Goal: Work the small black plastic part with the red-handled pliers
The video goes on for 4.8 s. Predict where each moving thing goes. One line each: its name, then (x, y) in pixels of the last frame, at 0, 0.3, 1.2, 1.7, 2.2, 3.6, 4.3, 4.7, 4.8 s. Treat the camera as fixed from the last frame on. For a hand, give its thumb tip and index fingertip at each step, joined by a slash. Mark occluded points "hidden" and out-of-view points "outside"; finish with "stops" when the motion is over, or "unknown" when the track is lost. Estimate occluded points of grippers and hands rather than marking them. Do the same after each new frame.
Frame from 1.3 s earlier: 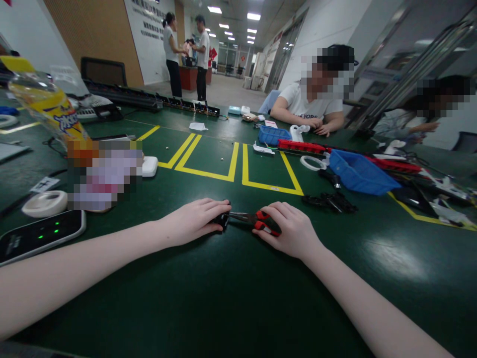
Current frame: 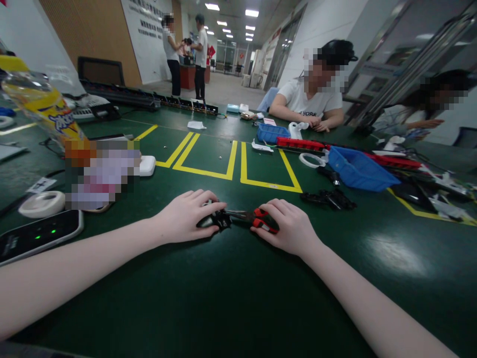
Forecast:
left hand: (215, 225)/(226, 206) (216, 224)/(223, 210) (218, 229)/(220, 217) (218, 228)/(221, 216) (219, 227)/(224, 216) stops

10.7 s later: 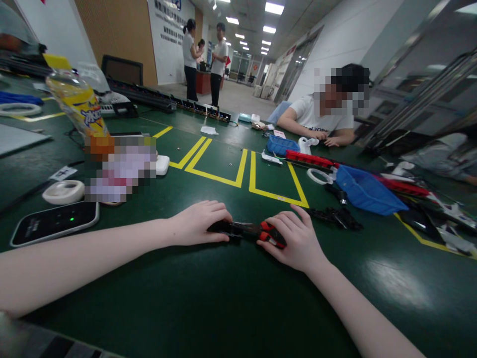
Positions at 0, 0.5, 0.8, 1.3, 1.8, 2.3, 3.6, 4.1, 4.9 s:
left hand: (226, 237)/(230, 225) (220, 223)/(237, 218) (225, 231)/(235, 219) (225, 235)/(236, 223) (221, 234)/(237, 224) (222, 237)/(239, 224) unknown

